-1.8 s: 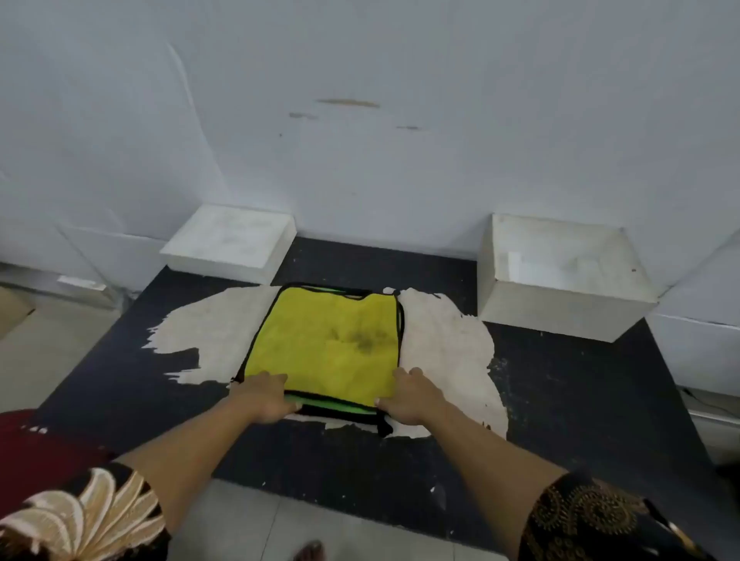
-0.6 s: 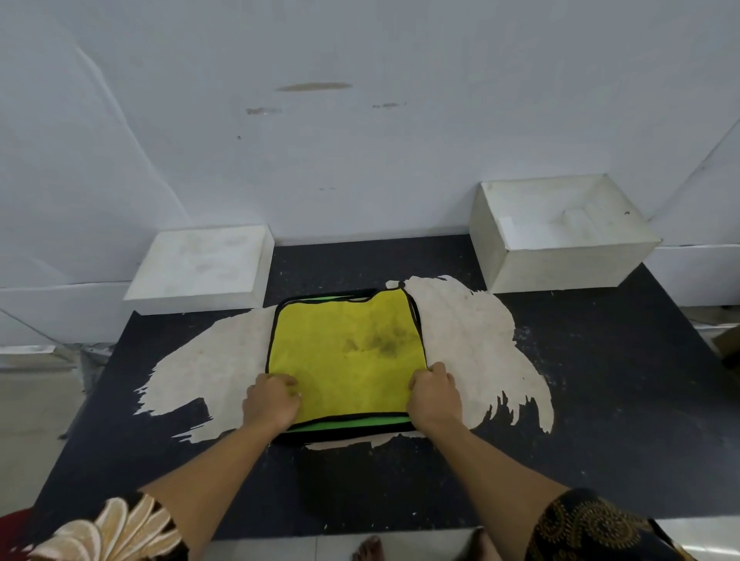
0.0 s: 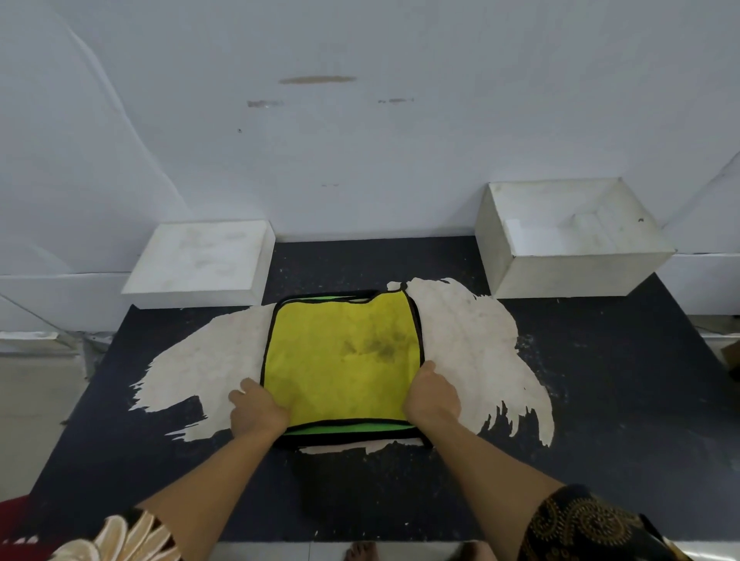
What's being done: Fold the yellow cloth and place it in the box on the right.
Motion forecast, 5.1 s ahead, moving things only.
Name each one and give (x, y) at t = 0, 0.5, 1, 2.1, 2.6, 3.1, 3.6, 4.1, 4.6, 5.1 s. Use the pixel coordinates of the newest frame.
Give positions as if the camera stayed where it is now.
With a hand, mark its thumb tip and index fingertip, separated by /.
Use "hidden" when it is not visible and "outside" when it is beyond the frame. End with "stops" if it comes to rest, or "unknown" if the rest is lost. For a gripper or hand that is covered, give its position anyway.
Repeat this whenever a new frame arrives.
yellow cloth with grey back: (342, 360) (341, 360) (344, 357) (346, 349) (348, 337) (423, 317) (509, 326) (537, 357) (532, 370) (529, 379)
left hand: (289, 409)/(258, 395) (262, 405)/(253, 385) (280, 382)/(278, 385) (264, 354)/(276, 341) (261, 323)/(281, 298) (347, 283)/(354, 257) (432, 301)/(428, 276) (473, 363)/(474, 341) (456, 415)/(470, 412) (463, 439)/(461, 423)
right hand: (421, 394)/(425, 374) (429, 370)/(423, 363) (422, 370)/(412, 358) (401, 336)/(406, 341) (420, 315)/(414, 304) (533, 322)/(516, 295) (630, 315)/(617, 292) (625, 363)/(632, 343) (640, 398)/(633, 396) (642, 426)/(658, 404)

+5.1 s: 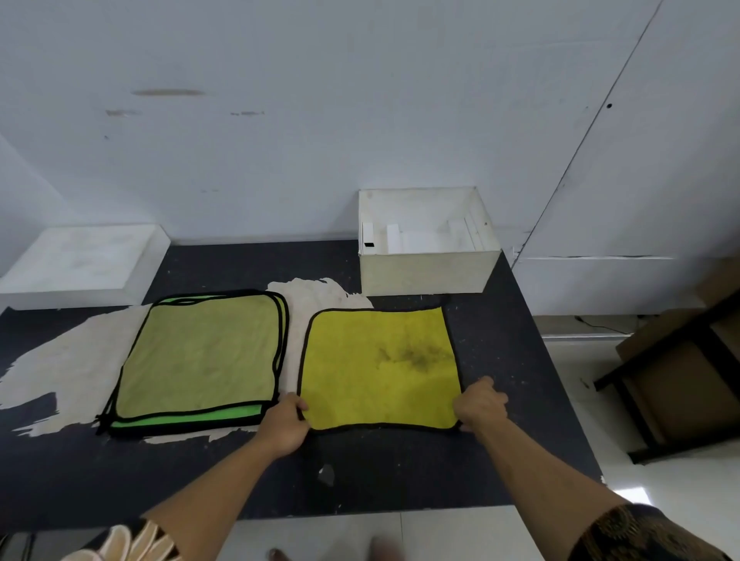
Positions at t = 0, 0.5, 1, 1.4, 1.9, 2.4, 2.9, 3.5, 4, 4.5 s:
yellow cloth with grey back: (378, 368) (382, 377) (382, 376) (380, 382) (378, 384) (374, 389) (368, 407) (376, 390) (374, 388) (374, 381)
left hand: (304, 424)/(305, 410) (311, 448)/(312, 419) (293, 451)/(316, 426) (285, 455)/(314, 427) (286, 454)/(314, 429) (285, 447)/(304, 437) (298, 463)/(299, 460) (302, 394)/(302, 391) (307, 378)/(301, 388) (304, 372)/(298, 377)
right hand: (463, 406)/(485, 387) (444, 419)/(447, 400) (442, 435)/(431, 415) (441, 438)/(434, 424) (438, 444)/(433, 419) (435, 448)/(431, 426) (436, 443)/(432, 434) (447, 378)/(447, 377) (438, 377)/(440, 382) (438, 360)/(445, 362)

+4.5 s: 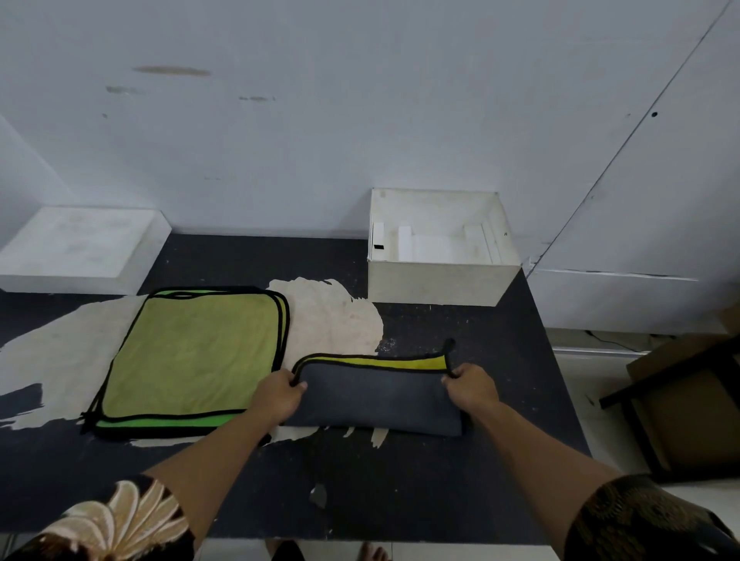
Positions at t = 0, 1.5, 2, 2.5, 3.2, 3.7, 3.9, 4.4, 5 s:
yellow cloth with grey back: (375, 396) (374, 389) (372, 390) (386, 408) (387, 407) (389, 421) (384, 414) (372, 413) (345, 413)
left hand: (301, 381)/(294, 385) (301, 367)/(291, 354) (284, 458)/(309, 413) (298, 439)/(318, 402) (331, 442)/(332, 401) (415, 355)/(418, 373) (396, 370)/(389, 380) (385, 407)/(364, 383) (317, 403)/(310, 400)
right hand: (444, 377)/(451, 380) (450, 366)/(463, 360) (439, 398)/(465, 392) (468, 414)/(476, 420) (466, 412)/(476, 419) (402, 390)/(409, 391) (399, 391)/(391, 388) (402, 394)/(400, 392) (388, 408)/(388, 397)

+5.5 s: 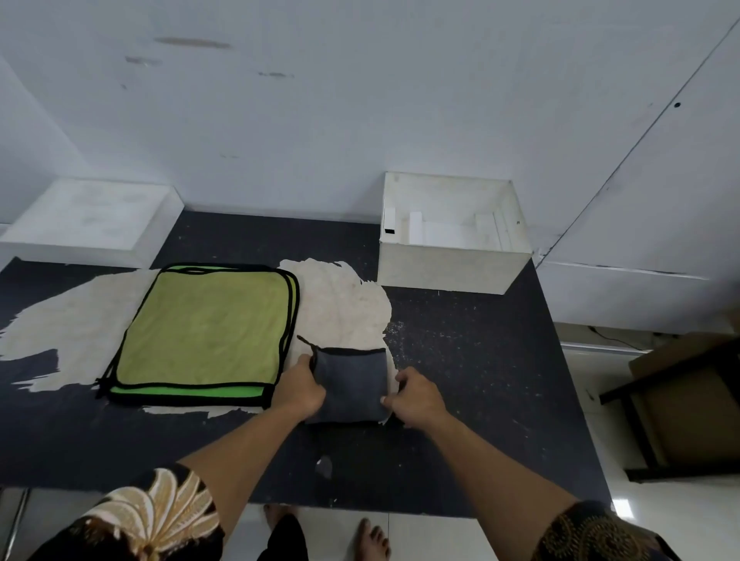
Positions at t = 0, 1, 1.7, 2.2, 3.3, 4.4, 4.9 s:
yellow cloth with grey back: (349, 385) (349, 383) (347, 381) (377, 389) (375, 405) (356, 391) (355, 389)
left hand: (314, 384)/(313, 369) (324, 376)/(302, 347) (315, 378)/(307, 363) (344, 386)/(337, 361) (400, 360)/(395, 372) (340, 372)/(329, 366) (340, 398)/(335, 374)
right hand: (382, 396)/(397, 377) (379, 414)/(389, 386) (370, 388)/(395, 374) (409, 395)/(415, 389) (388, 392)/(387, 380) (367, 406)/(361, 392) (356, 392)/(377, 374)

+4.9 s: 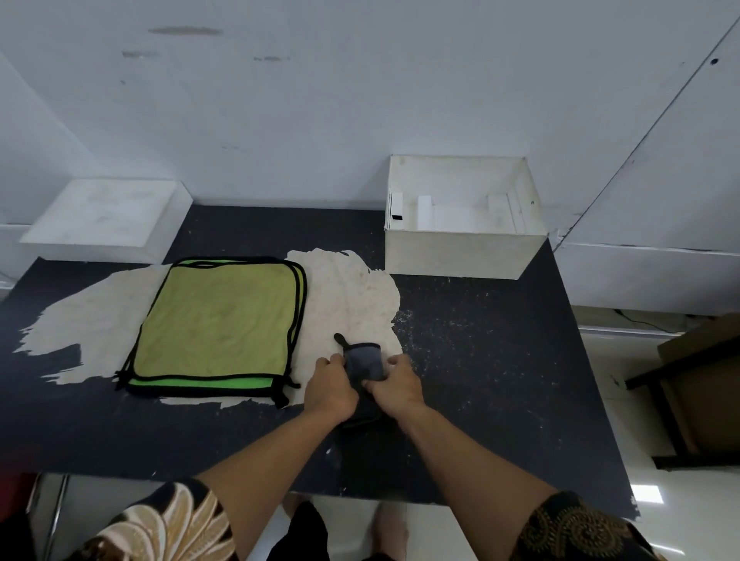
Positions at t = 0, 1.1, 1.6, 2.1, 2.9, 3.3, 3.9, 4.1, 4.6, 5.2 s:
yellow cloth with grey back: (363, 379) (365, 298) (437, 271) (484, 215) (468, 219) (465, 228) (472, 222) (474, 216) stops
left hand: (348, 388)/(343, 364) (357, 329)/(349, 282) (404, 274)/(420, 245) (471, 215)/(476, 202) (465, 227)/(460, 226) (445, 223)/(449, 228) (450, 218)/(445, 218) (450, 210)/(443, 204) (406, 227)/(404, 206) (287, 309)/(273, 291)
right hand: (364, 382)/(385, 364) (361, 272)/(362, 278) (439, 238)/(445, 238) (495, 197)/(505, 184) (477, 204)/(475, 184) (458, 234)/(452, 215) (468, 235)/(463, 222) (467, 232)/(468, 213) (457, 230)/(477, 211) (327, 307)/(356, 272)

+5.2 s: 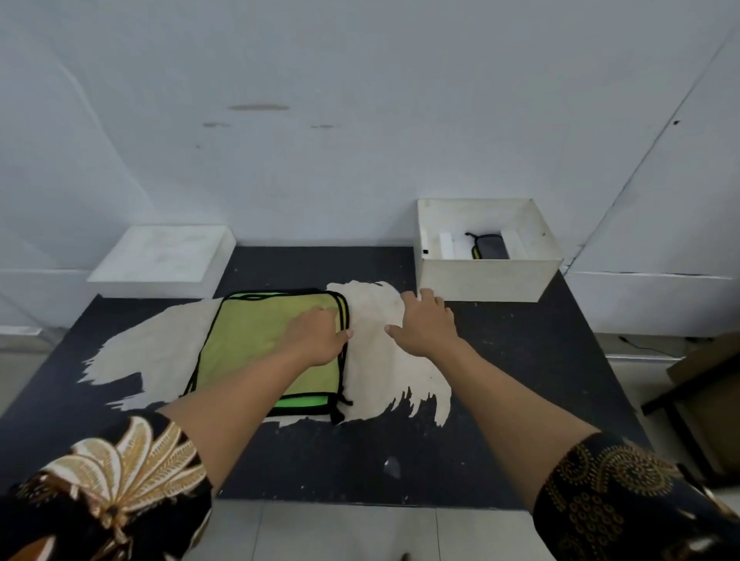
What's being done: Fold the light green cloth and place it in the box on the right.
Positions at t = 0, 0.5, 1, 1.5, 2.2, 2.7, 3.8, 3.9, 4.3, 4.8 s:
light green cloth: (269, 342) (269, 342) (269, 342) (269, 342) (273, 346) (274, 347) (273, 338) (273, 336) (275, 313) (288, 312)
left hand: (350, 328)/(333, 314) (284, 373)/(267, 356) (229, 382)/(214, 365) (211, 388)/(214, 381) (198, 389)/(195, 392) (197, 393)/(181, 386) (191, 349)/(191, 348) (189, 346)/(194, 340) (186, 302)/(191, 301) (194, 297)/(199, 291)
right hand: (385, 324)/(405, 294) (335, 372)/(345, 347) (327, 373)/(332, 354) (336, 375)/(332, 364) (332, 370)/(335, 359) (337, 368)/(336, 349) (337, 348)/(329, 336) (331, 343)/(328, 336) (323, 297)/(323, 295) (350, 289)/(351, 287)

